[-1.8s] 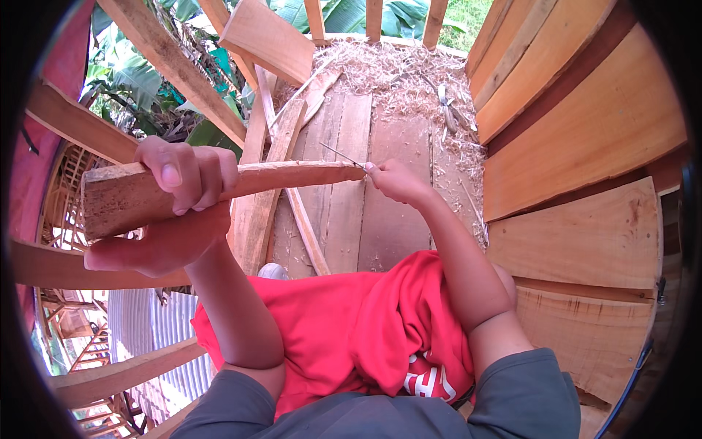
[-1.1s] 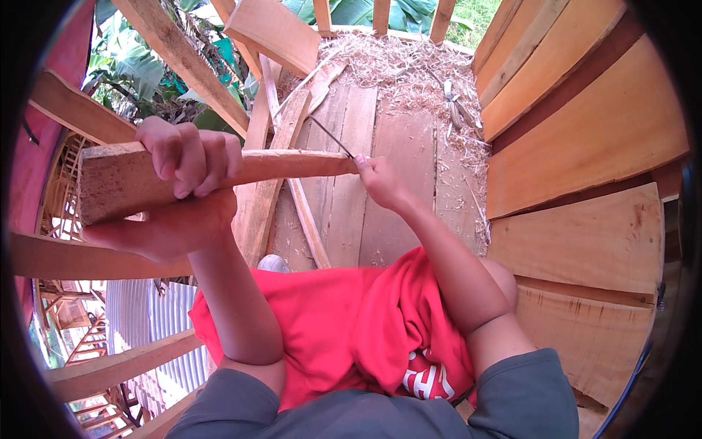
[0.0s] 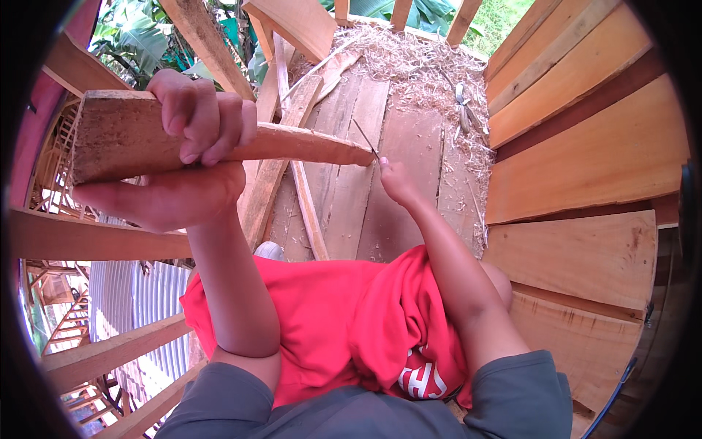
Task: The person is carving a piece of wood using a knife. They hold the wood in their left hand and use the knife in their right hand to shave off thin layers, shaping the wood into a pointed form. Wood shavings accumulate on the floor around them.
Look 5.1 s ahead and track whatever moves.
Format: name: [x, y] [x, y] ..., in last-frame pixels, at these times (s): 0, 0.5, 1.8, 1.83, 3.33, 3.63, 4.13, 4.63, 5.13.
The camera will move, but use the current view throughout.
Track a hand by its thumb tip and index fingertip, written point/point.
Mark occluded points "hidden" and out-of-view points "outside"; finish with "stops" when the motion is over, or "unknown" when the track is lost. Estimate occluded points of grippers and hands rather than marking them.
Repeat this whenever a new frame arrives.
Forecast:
thin-bladed knife: [370, 145] [367, 146] [356, 141] [352, 142] [354, 150] [343, 140] [345, 139] [347, 139] [358, 148]
left hand: [75, 225]/[169, 128] [71, 215]/[169, 121] [64, 191]/[168, 103] [65, 193]/[166, 106] [68, 198]/[167, 106] [69, 202]/[164, 112] stops
right hand: [377, 159]/[379, 180] [371, 158]/[375, 179] [365, 154]/[366, 174] [363, 152]/[365, 173] [370, 158]/[373, 173] [365, 157]/[370, 174] [366, 159]/[373, 174] [369, 161]/[374, 173] [376, 160]/[381, 175]

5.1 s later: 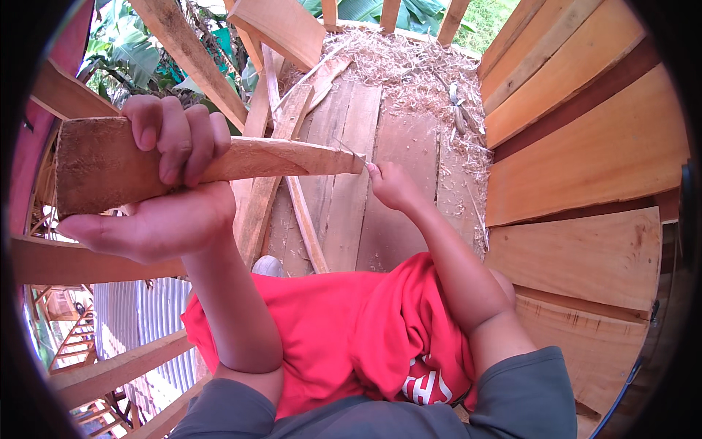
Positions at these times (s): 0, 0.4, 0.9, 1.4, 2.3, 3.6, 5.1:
tapered wooden slat: [244, 157] [232, 156] [242, 154] [248, 156] [254, 172] [249, 163] [250, 182]
thin-bladed knife: [355, 155] [350, 151] [353, 149] [362, 152] [358, 154] [345, 140] [346, 153]
left hand: [61, 235]/[147, 138] [58, 218]/[144, 127] [58, 226]/[150, 128] [60, 238]/[149, 138] [78, 271]/[154, 200] [67, 264]/[147, 164] [77, 278]/[158, 197]
right hand: [374, 166]/[379, 181] [363, 165]/[369, 189] [359, 161]/[365, 183] [364, 165]/[363, 178] [373, 163]/[380, 187] [364, 158]/[371, 187] [369, 161]/[389, 185]

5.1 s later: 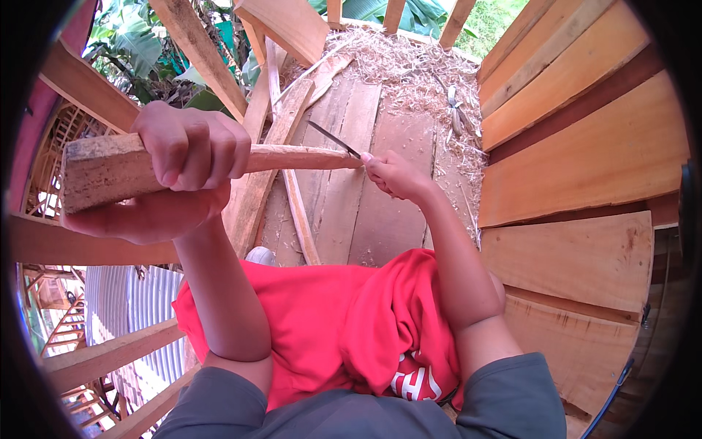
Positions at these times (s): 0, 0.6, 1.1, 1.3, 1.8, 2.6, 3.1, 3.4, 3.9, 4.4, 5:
tapered wooden slat: [254, 158] [249, 145] [246, 151] [262, 168] [240, 159] [234, 149] [236, 151] [243, 150] [240, 164] [244, 203] [310, 153]
thin-bladed knife: [344, 146] [351, 144] [345, 147] [380, 164] [421, 123] [425, 200] [452, 138] [421, 167] [458, 139] [426, 126] [388, 148]
left hand: [72, 245]/[163, 168] [69, 221]/[152, 147] [69, 227]/[156, 142] [71, 226]/[185, 180] [90, 195]/[180, 102] [75, 194]/[162, 87] [80, 185]/[170, 91] [79, 181]/[170, 88] [80, 200]/[214, 92] [84, 214]/[200, 157] [157, 190]/[256, 123]
right hand: [366, 154]/[386, 179] [368, 153]/[386, 178] [366, 153]/[380, 176] [387, 167]/[396, 179] [424, 153]/[425, 159] [448, 197]/[443, 184] [450, 171]/[452, 161] [438, 176]/[439, 168] [455, 157]/[457, 160] [429, 149]/[429, 165] [388, 158]/[384, 179]

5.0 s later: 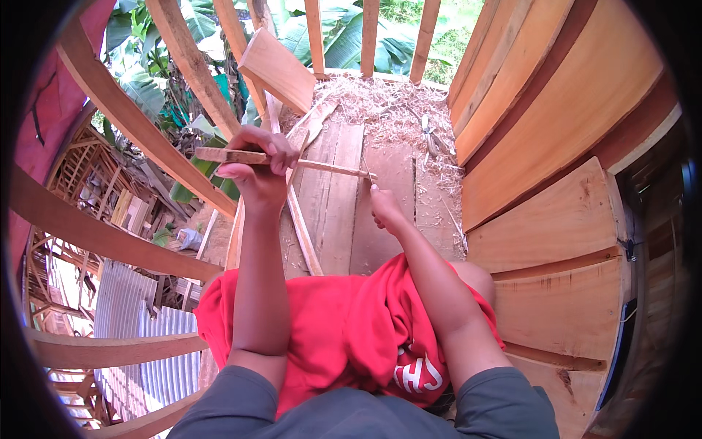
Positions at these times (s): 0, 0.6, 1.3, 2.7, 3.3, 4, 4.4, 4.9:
tapered wooden slat: [298, 164] [293, 154] [283, 155] [273, 160] [278, 154] stops
thin-bladed knife: [369, 176] [360, 169] [349, 165] [344, 167] [363, 162] [363, 162] [352, 160] [360, 161]
left hand: [205, 182]/[264, 150] [226, 127]/[230, 145] [218, 131]/[216, 139] [212, 133]/[218, 150] stops
right hand: [370, 184]/[369, 202] [362, 180]/[363, 199] [355, 178]/[356, 195] [363, 177]/[367, 193] [364, 175]/[364, 191] stops

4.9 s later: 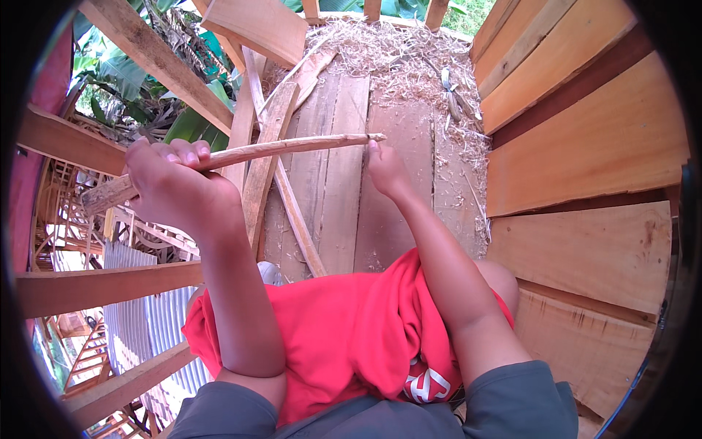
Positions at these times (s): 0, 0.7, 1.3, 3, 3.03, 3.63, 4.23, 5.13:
tapered wooden slat: [241, 154] [234, 155] [226, 162] [236, 150] [235, 155] [223, 134] [238, 180] [243, 217]
thin-bladed knife: [366, 127] [361, 123] [349, 129] [370, 127] [371, 130] [394, 125] [435, 173] [359, 146]
left hand: [145, 142]/[154, 163] [153, 145]/[153, 168] [154, 142]/[147, 161] [156, 134]/[156, 152] [158, 137]/[159, 154] [174, 109]/[165, 81] [206, 138]/[208, 120] [89, 231]/[156, 201]
right hand: [368, 144]/[368, 163] [365, 146]/[364, 161] [371, 146]/[369, 159] [373, 142]/[375, 159] [372, 144]/[374, 159] [402, 136]/[406, 160] [440, 187]/[453, 203] [375, 165]/[375, 187]

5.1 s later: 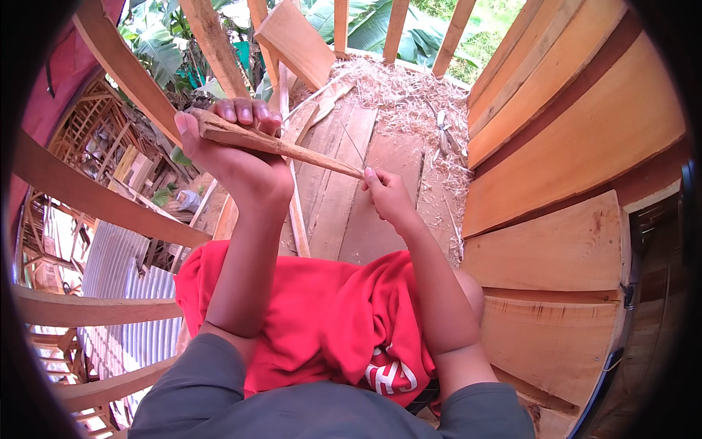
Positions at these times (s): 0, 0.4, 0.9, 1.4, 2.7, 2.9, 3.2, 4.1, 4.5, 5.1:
tapered wooden slat: [281, 147] [298, 161] [305, 155] [310, 160] [275, 141] [275, 135] [279, 134] [252, 139] [245, 142] [238, 132]
thin-bladed knife: [359, 154] [345, 174] [345, 164] [365, 165] [358, 156] [354, 157] [361, 149] [350, 162] [318, 156] [327, 152]
left hand: [179, 120]/[230, 123] [178, 135]/[226, 139] [178, 134]/[229, 135] [185, 139]/[244, 140] [181, 128]/[221, 126] [189, 126]/[225, 125] [190, 127]/[228, 127] [137, 129]/[184, 126] [134, 132]/[179, 128] [159, 126]/[195, 112]
right hand: [369, 170]/[366, 189] [370, 175]/[364, 198] [369, 172]/[365, 189] [381, 178]/[377, 195] [377, 164]/[375, 185] [379, 159]/[377, 180] [379, 157]/[378, 180] [351, 174]/[353, 189] [339, 169]/[343, 190] [342, 170]/[349, 191]

